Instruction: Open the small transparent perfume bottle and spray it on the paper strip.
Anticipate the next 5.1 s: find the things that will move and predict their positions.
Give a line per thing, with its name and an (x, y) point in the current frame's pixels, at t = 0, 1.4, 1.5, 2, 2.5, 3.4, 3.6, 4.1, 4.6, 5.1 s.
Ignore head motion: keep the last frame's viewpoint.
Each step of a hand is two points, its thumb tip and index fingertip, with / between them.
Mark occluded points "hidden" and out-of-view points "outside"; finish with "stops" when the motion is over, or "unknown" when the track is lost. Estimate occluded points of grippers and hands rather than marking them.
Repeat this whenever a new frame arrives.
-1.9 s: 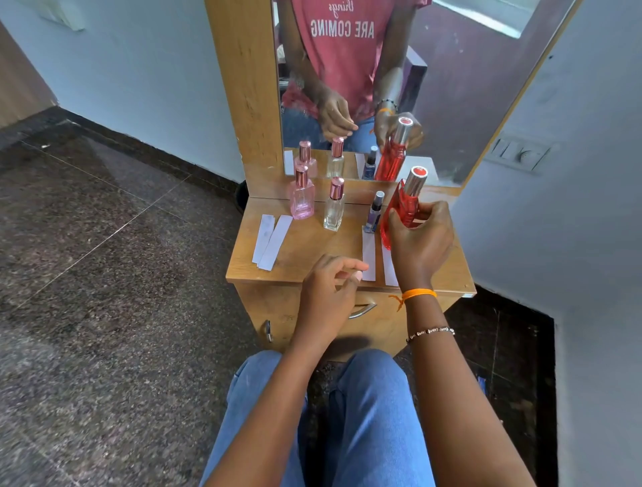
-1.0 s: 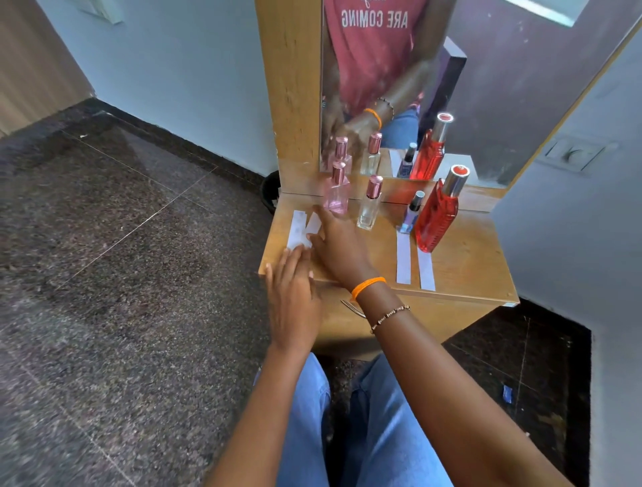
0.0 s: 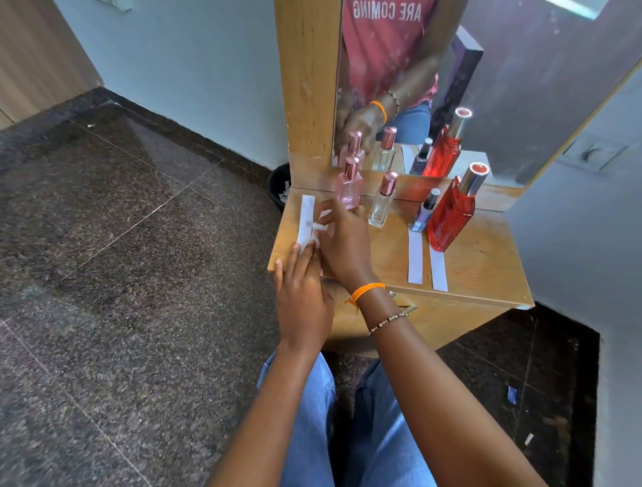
small transparent perfume bottle: (381, 208) (381, 208) (381, 208) (381, 208) (380, 206) (367, 252) (361, 252) (384, 252) (421, 267) (424, 279)
rose metallic cap of the transparent bottle: (388, 183) (388, 183) (388, 183) (388, 183) (388, 184) (419, 218) (399, 252) (399, 254) stops
white paper strip: (321, 225) (325, 221) (330, 219) (370, 259) (368, 251) (376, 265) (378, 269) (378, 269) (378, 269) (380, 256)
left hand: (311, 283)/(318, 248) (313, 273)/(316, 238) (315, 272)/(313, 235) (341, 286)/(362, 255) (360, 275)/(369, 260) (377, 260)/(369, 224) (371, 259)/(367, 231) (382, 250)/(385, 228) (366, 238)/(357, 218) (371, 242)/(359, 218)
right hand: (329, 231)/(320, 212) (329, 215)/(334, 224) (334, 211)/(339, 221) (370, 248)/(385, 226) (382, 206)/(394, 175) (415, 214)/(417, 206) (401, 255)/(399, 242) (369, 277)/(389, 239) (409, 282)/(410, 247) (435, 262)/(406, 233)

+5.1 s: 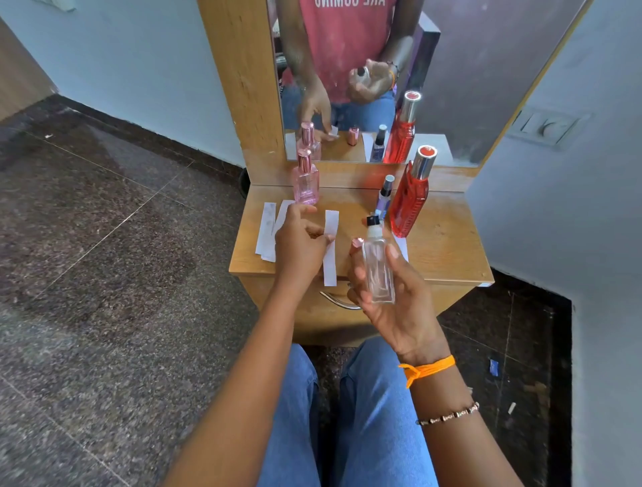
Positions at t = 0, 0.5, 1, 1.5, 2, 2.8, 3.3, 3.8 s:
small transparent perfume bottle: (377, 267) (373, 236) (369, 241) (379, 238) (373, 242) (403, 250) (403, 253) (405, 256)
rose metallic cap of the transparent bottle: (357, 244) (357, 244) (357, 244) (357, 244) (358, 245) (380, 246) (380, 249) (375, 259)
white paper strip: (330, 248) (341, 261) (348, 264) (341, 268) (333, 265) (350, 245) (355, 243) (354, 236)
left hand: (332, 234)/(318, 211) (346, 246)/(345, 226) (351, 247)/(348, 219) (345, 251)/(342, 223) (338, 248)/(329, 227) (354, 227)/(333, 200) (351, 220)/(340, 202) (367, 274)/(385, 234)
right hand: (381, 249)/(358, 223) (358, 245)/(356, 200) (355, 245)/(352, 204) (358, 244)/(368, 204) (354, 247)/(384, 204) (373, 251)/(418, 210) (371, 253)/(418, 213) (368, 259)/(411, 215)

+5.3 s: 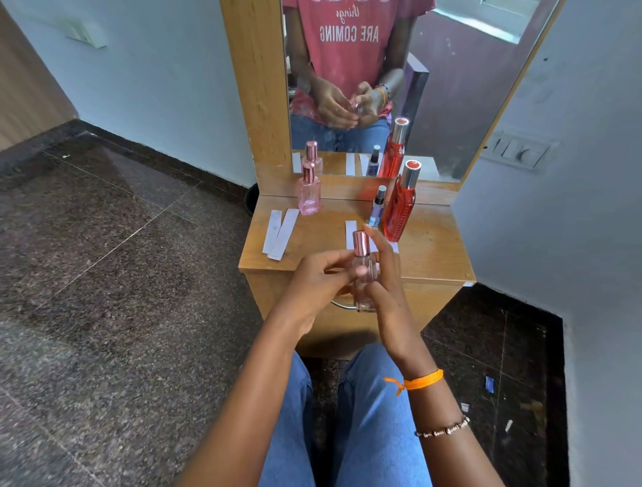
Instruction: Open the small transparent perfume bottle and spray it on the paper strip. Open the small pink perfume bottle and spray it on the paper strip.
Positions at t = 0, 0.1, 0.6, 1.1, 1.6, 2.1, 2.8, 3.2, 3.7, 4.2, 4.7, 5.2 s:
small transparent perfume bottle: (365, 280) (362, 283) (355, 278) (353, 250) (349, 207) stops
rose metallic cap of the transparent bottle: (361, 243) (358, 245) (364, 248) (356, 230) (353, 190) (354, 193) (358, 189) stops
small pink perfume bottle: (308, 195) (308, 195) (308, 195) (308, 195) (308, 195) (308, 195) (308, 195) (308, 195) (308, 195) (308, 195) (310, 196) (339, 254)
rose metallic cap of the pink bottle: (308, 173) (308, 173) (308, 173) (308, 173) (308, 173) (308, 173) (308, 173) (308, 173) (308, 173) (308, 173) (309, 179) (351, 223)
white paper strip: (283, 234) (283, 234) (283, 234) (283, 234) (283, 234) (283, 234) (284, 226) (282, 227) (282, 221) (295, 236) (309, 251) (312, 246)
left hand: (367, 266)/(374, 253) (366, 266)/(371, 252) (362, 266)/(361, 246) (356, 254)/(350, 223) (334, 246)/(343, 237) (333, 248)/(341, 240) (290, 260)/(292, 242) (284, 265)/(279, 239) (286, 263)/(274, 230) (299, 240)/(292, 216) (312, 255)/(323, 242) (313, 238)/(324, 229)
right hand: (358, 279)/(361, 228) (364, 263)/(362, 225) (348, 258)/(363, 233) (354, 256)/(347, 227) (358, 199)/(346, 179) (363, 198)/(347, 182) (302, 220)/(293, 213) (289, 229)/(284, 208) (290, 220)/(304, 190) (321, 197)/(324, 158) (323, 200)/(308, 166) (344, 248)/(354, 204)

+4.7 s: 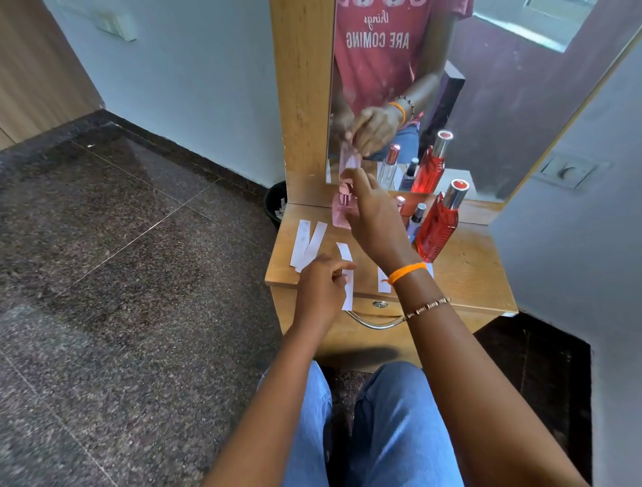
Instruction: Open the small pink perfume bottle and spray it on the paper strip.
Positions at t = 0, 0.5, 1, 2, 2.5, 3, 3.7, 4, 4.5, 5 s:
small pink perfume bottle: (344, 211) (375, 277) (373, 305) (350, 293) (382, 295) (397, 300) (402, 289) (400, 289) (402, 286) (409, 312)
rose metallic cap of the pink bottle: (345, 193) (391, 246) (386, 276) (374, 273) stops
white paper strip: (347, 275) (356, 275) (365, 278) (365, 278) (365, 278) (370, 277) (378, 321) (385, 315) (375, 308) (351, 276)
left hand: (342, 273)/(354, 259) (345, 256)/(358, 247) (385, 288)/(390, 275) (353, 271)/(358, 270) (343, 250)/(342, 228) (338, 256)/(344, 236) (367, 278)/(365, 264) (377, 279)/(374, 263) (374, 279)/(365, 260) (355, 255)/(343, 232)
right hand: (358, 215)/(345, 180) (381, 271)/(396, 226) (382, 282)/(396, 260) (384, 269)/(390, 248) (377, 304)/(393, 269) (396, 310)/(398, 258) (389, 307)/(388, 247) (385, 306)/(384, 249) (388, 304)/(391, 248) (390, 325)/(398, 272)

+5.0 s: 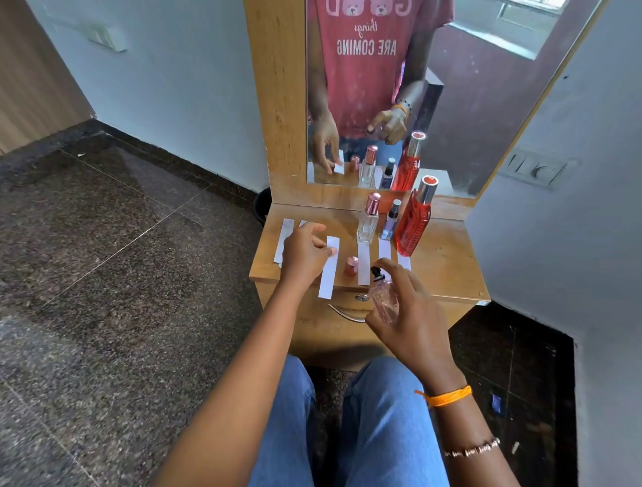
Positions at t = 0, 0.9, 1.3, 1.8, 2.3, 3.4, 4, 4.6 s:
small pink perfume bottle: (385, 300) (372, 308) (375, 310) (374, 307) (374, 295) (350, 289) (335, 217) (341, 221)
rose metallic cap of the pink bottle: (352, 265) (352, 265) (353, 263) (369, 276) (370, 266) (362, 263) (334, 195) (339, 201)
white paper strip: (329, 267) (338, 251) stops
left hand: (335, 249)/(324, 228) (338, 256)/(337, 237) (358, 264)/(356, 251) (376, 269)/(380, 270) (371, 289)/(374, 283) (353, 274)/(350, 259) (347, 281)/(341, 257) (344, 282)/(341, 254)
right hand: (367, 314)/(374, 262) (358, 326)/(364, 271) (359, 328)/(369, 271) (357, 323)/(376, 257) (349, 308)/(367, 250) (355, 283)/(348, 252) (348, 204)/(327, 174) (350, 204)/(331, 192)

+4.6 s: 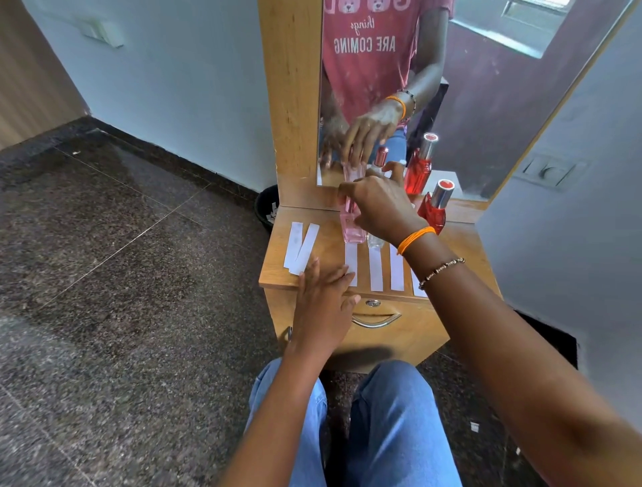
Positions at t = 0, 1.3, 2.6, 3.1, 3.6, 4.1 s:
left hand: (357, 288)/(353, 259) (345, 228)/(351, 213) (340, 231)/(341, 206) (289, 270)/(288, 239) (293, 266)/(291, 233) (360, 290)/(344, 251)
right hand: (362, 208)/(343, 195) (367, 193)/(354, 185) (366, 197)/(349, 176) (309, 275)/(306, 240) (318, 272)/(310, 234) (398, 296)/(416, 268)

